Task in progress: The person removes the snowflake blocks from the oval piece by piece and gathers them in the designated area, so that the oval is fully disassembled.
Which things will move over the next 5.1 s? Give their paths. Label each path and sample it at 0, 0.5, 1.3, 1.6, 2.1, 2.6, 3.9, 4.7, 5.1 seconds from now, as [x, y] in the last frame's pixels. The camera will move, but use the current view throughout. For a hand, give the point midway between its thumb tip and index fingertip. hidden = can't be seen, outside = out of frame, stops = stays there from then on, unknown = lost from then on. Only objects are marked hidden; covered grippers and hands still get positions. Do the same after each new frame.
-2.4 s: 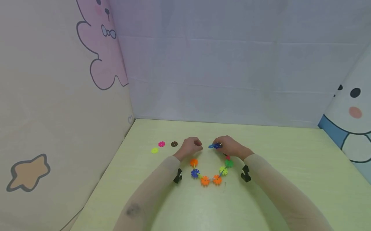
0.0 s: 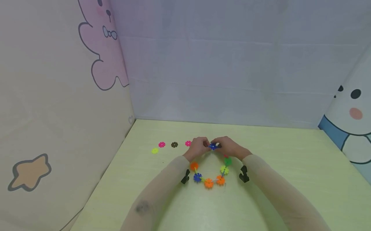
multicolored snowflake block chain: [221, 180] [220, 181] [223, 179] [226, 180] [225, 180] [226, 180] [231, 179] [234, 178] [234, 178]
light blue snowflake block: [209, 146] [208, 146] [190, 148] [182, 152] [169, 156] [162, 158] stops
left hand: [209, 148] [208, 148] [190, 148] [182, 152] [169, 157] [161, 158] [169, 152] [196, 152] [204, 152]

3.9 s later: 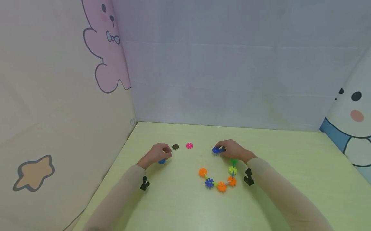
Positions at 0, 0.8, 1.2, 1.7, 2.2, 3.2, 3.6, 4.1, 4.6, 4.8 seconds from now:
dark blue snowflake block: [216, 150] [214, 150] [214, 150] [214, 151] [212, 150] [209, 150] [209, 151] [207, 149] [198, 151] [194, 152]
left hand: [170, 154] [197, 154] [205, 154] [210, 153] [208, 152] [210, 151] [210, 151] [208, 148] [197, 149] [193, 152]

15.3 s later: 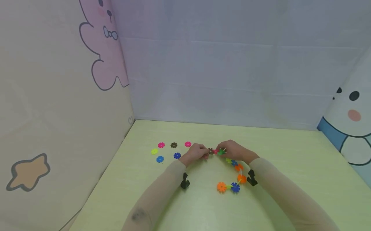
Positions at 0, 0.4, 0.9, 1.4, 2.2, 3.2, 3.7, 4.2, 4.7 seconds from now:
brown snowflake block: [211, 151] [210, 152] [210, 153] [209, 153] [201, 153] [185, 162] stops
left hand: [209, 152] [211, 152] [211, 152] [210, 152] [202, 152] [184, 161] [183, 163] [183, 161] [196, 156]

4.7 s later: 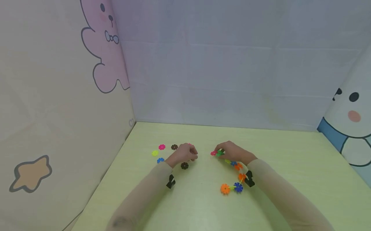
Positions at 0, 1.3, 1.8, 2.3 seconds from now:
left hand: [196, 157] [211, 155] stops

